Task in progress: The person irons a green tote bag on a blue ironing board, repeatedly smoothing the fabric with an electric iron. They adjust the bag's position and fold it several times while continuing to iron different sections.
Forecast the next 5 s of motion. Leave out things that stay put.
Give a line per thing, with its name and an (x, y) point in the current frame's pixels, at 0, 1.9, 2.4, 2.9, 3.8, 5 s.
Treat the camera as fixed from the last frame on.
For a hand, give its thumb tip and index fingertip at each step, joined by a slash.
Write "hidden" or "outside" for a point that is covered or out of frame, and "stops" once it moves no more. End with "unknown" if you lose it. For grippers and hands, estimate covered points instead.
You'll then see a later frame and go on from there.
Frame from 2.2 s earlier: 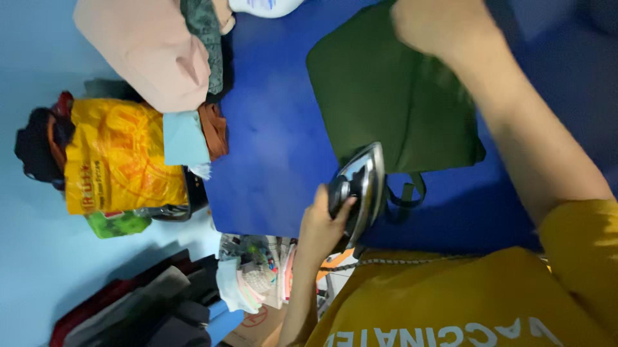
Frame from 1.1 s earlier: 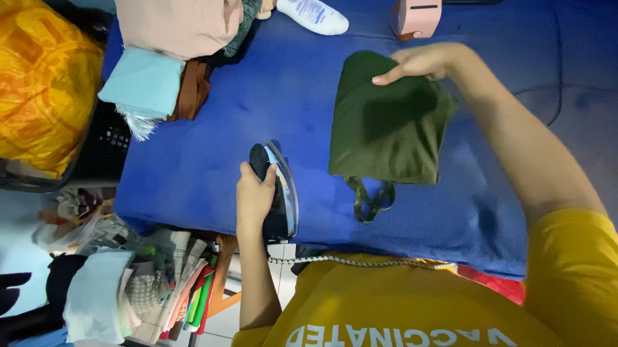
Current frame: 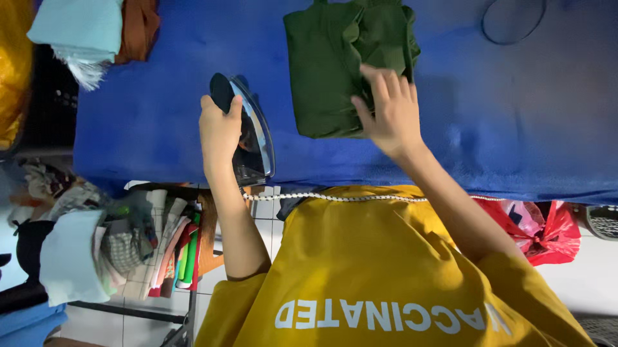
black and chrome electric iron: (245, 130) (276, 89) (276, 89) (276, 89) (276, 89) (368, 41)
dark green fabric tote bag: (348, 69) (361, 90) (363, 80) stops
right hand: (353, 105)/(366, 71) (405, 145)/(425, 122) (329, 102)/(352, 58) (340, 86)/(359, 49) (383, 42)/(405, 20) (343, 154)/(338, 123)

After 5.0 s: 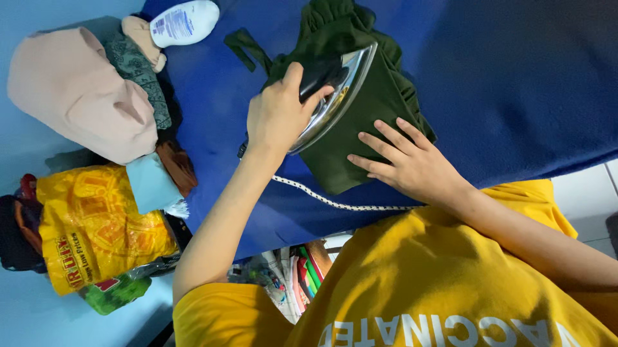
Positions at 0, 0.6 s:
black and chrome electric iron: (319, 96) (294, 44)
left hand: (328, 87)/(296, 75) (294, 18)/outside

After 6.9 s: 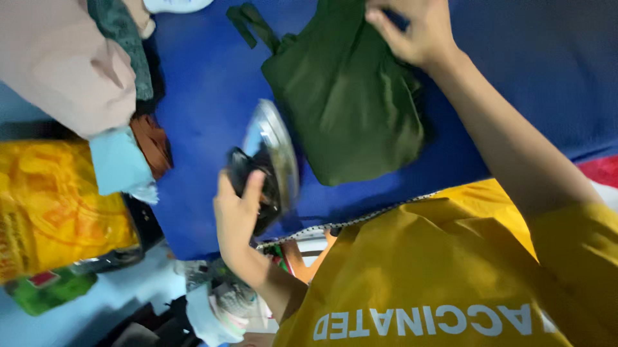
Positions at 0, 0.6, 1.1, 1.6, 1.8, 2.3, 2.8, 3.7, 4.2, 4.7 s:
black and chrome electric iron: (265, 169) (207, 167) stops
dark green fabric tote bag: (346, 96) (354, 87) (357, 84) (366, 79) (361, 83) (366, 80) (369, 80) (368, 73) stops
left hand: (259, 174)/(243, 171) (213, 98)/(197, 98) (288, 43)/(283, 43) (294, 37)/(288, 37) (299, 40)/(290, 35) (304, 44)/(297, 38) outside unknown
right hand: (382, 20)/(376, 12) (375, 42)/(373, 16) outside outside (419, 7)/outside (467, 91)/(475, 81) (436, 116)/(456, 99) (433, 106)/(437, 62) (361, 91)/(369, 36) (376, 93)/(379, 48)

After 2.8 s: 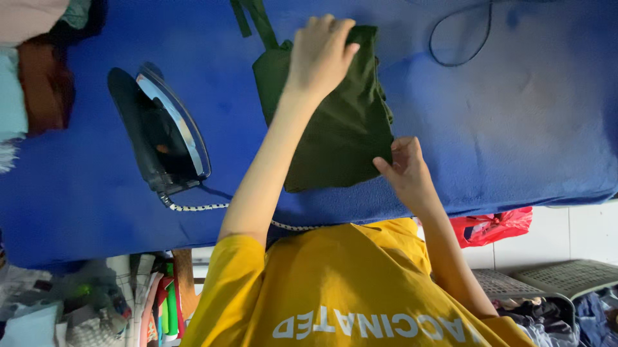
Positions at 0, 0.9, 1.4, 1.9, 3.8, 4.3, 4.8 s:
black and chrome electric iron: (161, 130) (161, 130) (161, 130) (161, 130) (332, 109) (340, 85) (335, 84)
dark green fabric tote bag: (330, 114) (333, 106) (334, 101) stops
right hand: (377, 160)/(394, 151) (389, 149)/(405, 114) (327, 119)/(347, 77) (338, 126)/(350, 90) outside unknown

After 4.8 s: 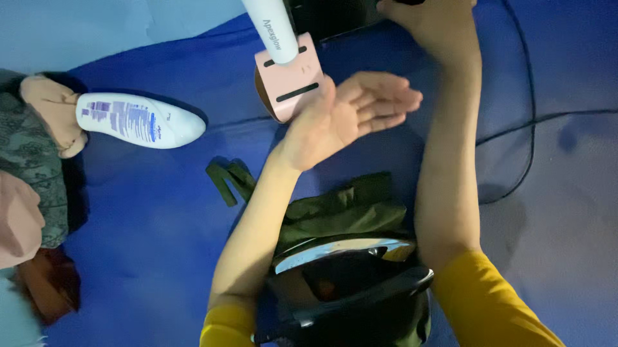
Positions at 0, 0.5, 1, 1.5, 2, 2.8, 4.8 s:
black and chrome electric iron: (346, 284) (346, 284) (346, 284) (346, 284) (346, 284) (358, 263) (308, 300)
left hand: (319, 82)/(393, 95) (337, 79)/(406, 81) (353, 56)/(424, 72) (396, 197)/(403, 160) outside/(473, 300) (392, 252)/(356, 209) (331, 293)/(291, 289)
right hand: (388, 9)/(400, 0) (402, 6)/(422, 4) outside outside outside outside (391, 281)/(410, 256)

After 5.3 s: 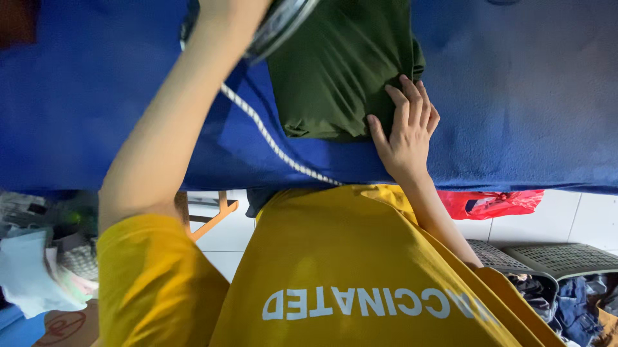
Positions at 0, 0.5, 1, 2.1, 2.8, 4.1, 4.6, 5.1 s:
black and chrome electric iron: (286, 55) (273, 29) (340, 69) (358, 90) (352, 100) (308, 39) (278, 27) (253, 17)
right hand: (370, 118)/(392, 87) (401, 107)/(419, 100) (384, 124)/(390, 127) (390, 144)/(397, 149) (402, 135)/(406, 144) (375, 136)/(402, 118) (315, 147)/(318, 96) (323, 133)/(338, 79)

